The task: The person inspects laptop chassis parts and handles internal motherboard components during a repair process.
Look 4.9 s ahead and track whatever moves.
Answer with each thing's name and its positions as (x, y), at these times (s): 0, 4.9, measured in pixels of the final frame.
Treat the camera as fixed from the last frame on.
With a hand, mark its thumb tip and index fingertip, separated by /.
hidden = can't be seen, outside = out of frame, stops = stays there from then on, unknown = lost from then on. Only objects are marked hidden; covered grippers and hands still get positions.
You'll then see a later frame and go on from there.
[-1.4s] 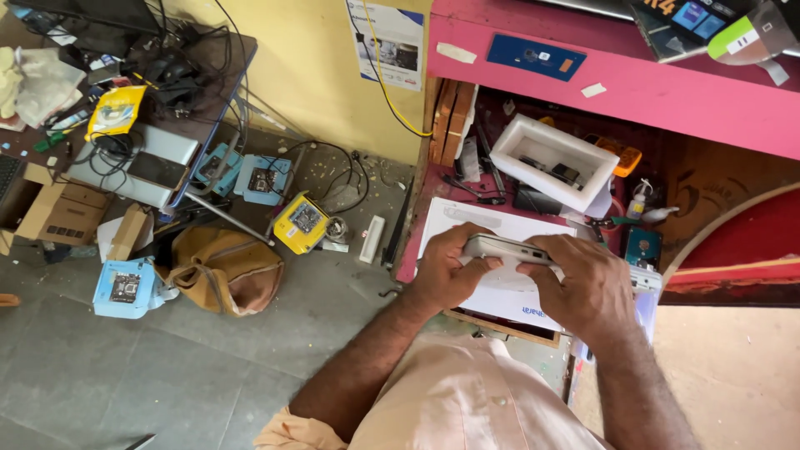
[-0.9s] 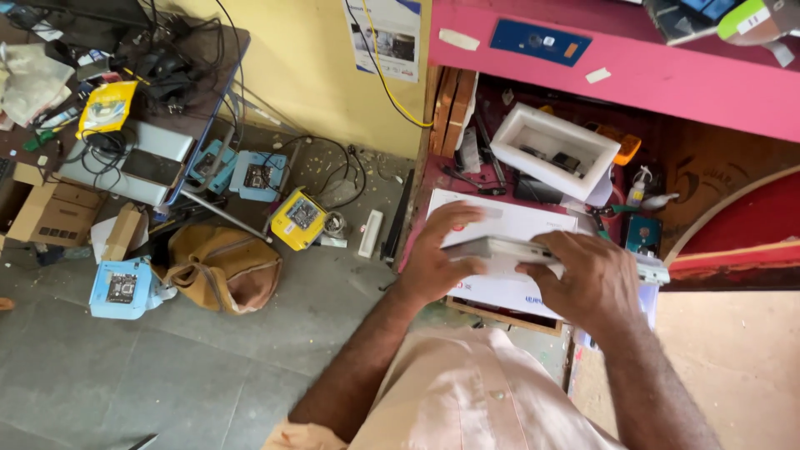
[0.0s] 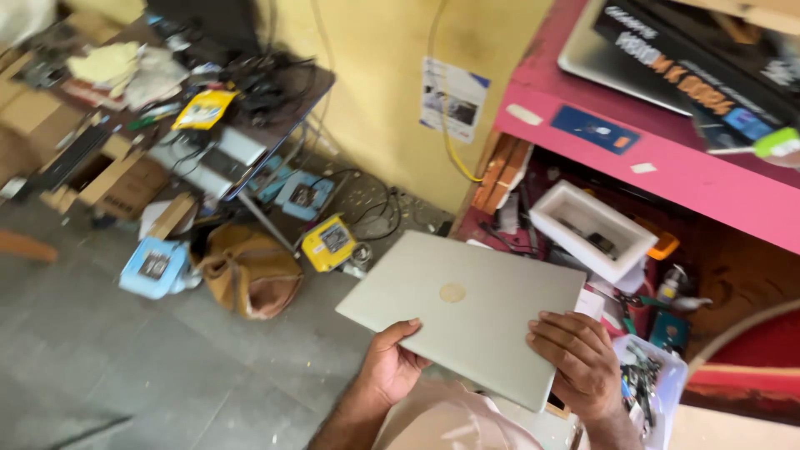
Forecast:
silver HP laptop: (458, 300) outside
left hand: (412, 322)/(423, 316) outside
right hand: (534, 359)/(534, 335) outside

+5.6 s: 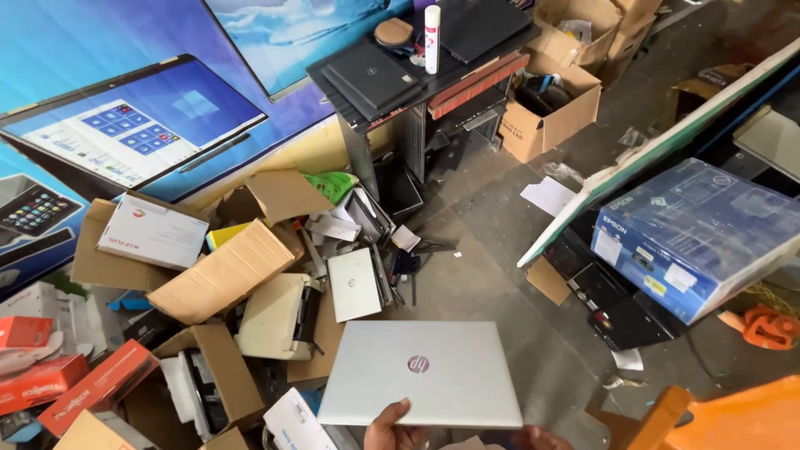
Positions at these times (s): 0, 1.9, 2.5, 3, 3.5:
silver HP laptop: (419, 370) outside (447, 7) (449, 11) (460, 29)
left hand: (405, 404)/(403, 387) (432, 177)/(415, 185) unknown
right hand: (526, 430)/(518, 428) (494, 1)/(492, 1) (468, 16)/(464, 15) (464, 24)/(460, 24) (474, 44)/(475, 53)

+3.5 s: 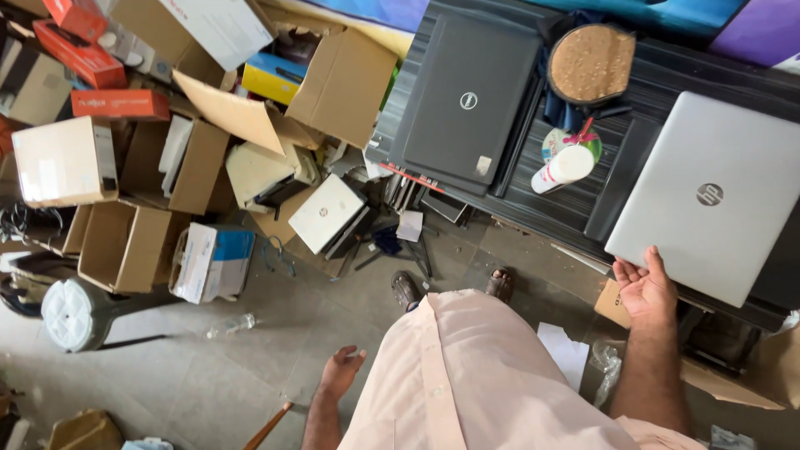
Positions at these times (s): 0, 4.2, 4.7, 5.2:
left hand: (364, 354)/(355, 348) outside outside outside

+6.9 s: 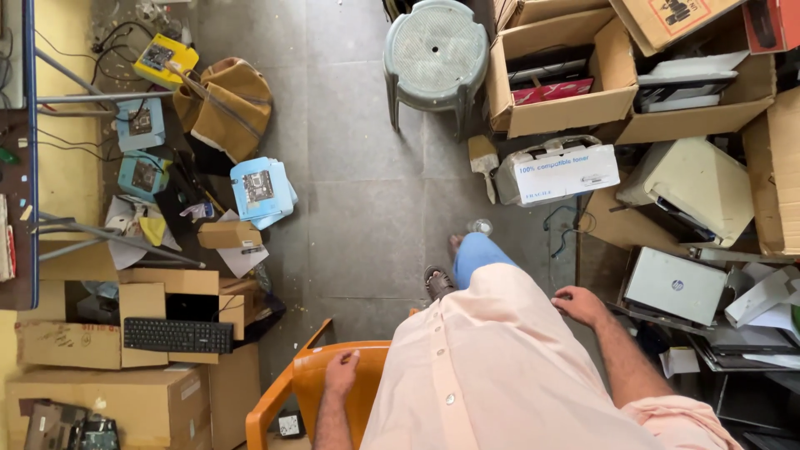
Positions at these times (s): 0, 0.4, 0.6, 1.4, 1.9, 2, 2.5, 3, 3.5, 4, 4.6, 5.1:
red laptop: (551, 91) (551, 91) (551, 91) (551, 91) (551, 91) (551, 91) (551, 91) (551, 91) (529, 80) (545, 43) (553, 4) outside
left hand: (359, 350)/(354, 350) (370, 325)/(363, 324) (354, 281)/(346, 283) (307, 106)/(305, 111) outside outside (407, 4)/outside (434, 16)/outside stops
right hand: (553, 301)/(556, 297) (528, 246)/(531, 244) (507, 200)/(510, 196) (488, 115)/(494, 119) (456, 102)/(464, 108) (460, 96)/(468, 103) (487, 52)/(490, 58) (495, 63)/(501, 71) (503, 67)/(509, 83) (506, 58)/(524, 66) (507, 55)/(510, 56) (510, 66)/(513, 67)

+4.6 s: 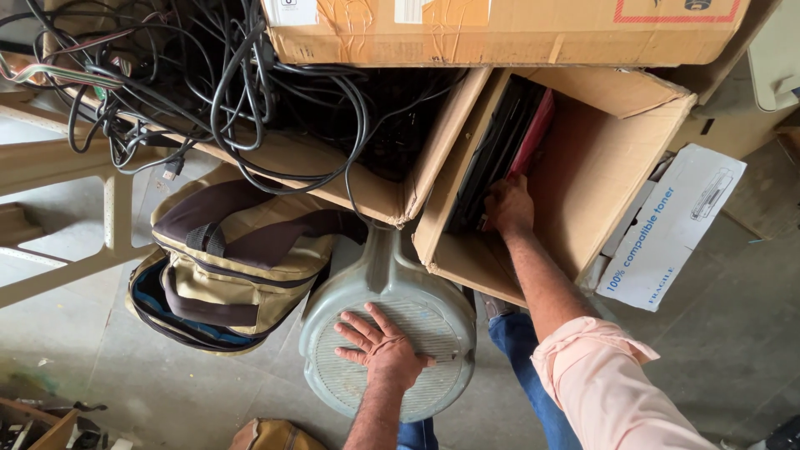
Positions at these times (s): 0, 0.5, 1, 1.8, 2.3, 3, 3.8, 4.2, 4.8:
black laptop with exposed motherboard: (510, 148) (510, 148) (510, 148) (510, 148) (539, 153) (541, 157) (555, 203) (550, 209) (562, 211)
red laptop: (526, 146) (520, 168) (520, 168) (527, 147) hidden hidden hidden hidden hidden
strip of brown tape: hidden hidden (498, 171) (500, 156) (529, 170) (532, 167) (574, 164) (584, 140) hidden
left hand: (434, 363)/(362, 306) (434, 362)/(363, 306) (436, 366)/(365, 308) (436, 362)/(364, 304) (432, 361)/(362, 304) (434, 359)/(363, 304) (439, 357)/(369, 296) stops
right hand: (492, 197)/(493, 189) (515, 207)/(516, 199) (571, 158)/(562, 143) (487, 192)/(524, 171) (516, 197)/(558, 178) (524, 191)/(537, 184) (555, 195)/(556, 187) (570, 190)/(574, 188) (591, 183)/(594, 180)

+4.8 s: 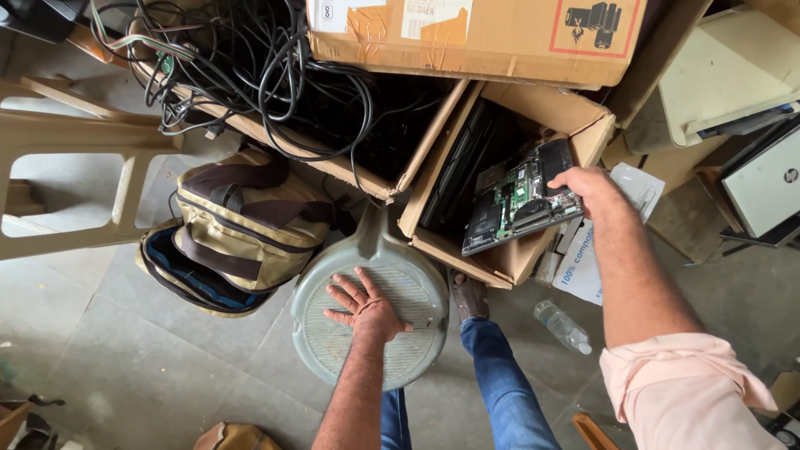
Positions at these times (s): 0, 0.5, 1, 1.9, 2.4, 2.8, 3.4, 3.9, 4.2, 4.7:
black laptop with exposed motherboard: (522, 198) (526, 235) (567, 349) hidden hidden hidden hidden hidden hidden hidden
left hand: (413, 330)/(354, 269) (414, 324)/(354, 264) (402, 326)/(358, 276) outside outside outside outside outside outside outside
right hand: (550, 182)/(553, 181) (570, 241)/(566, 233) (604, 355)/(595, 333) outside outside outside outside outside outside outside

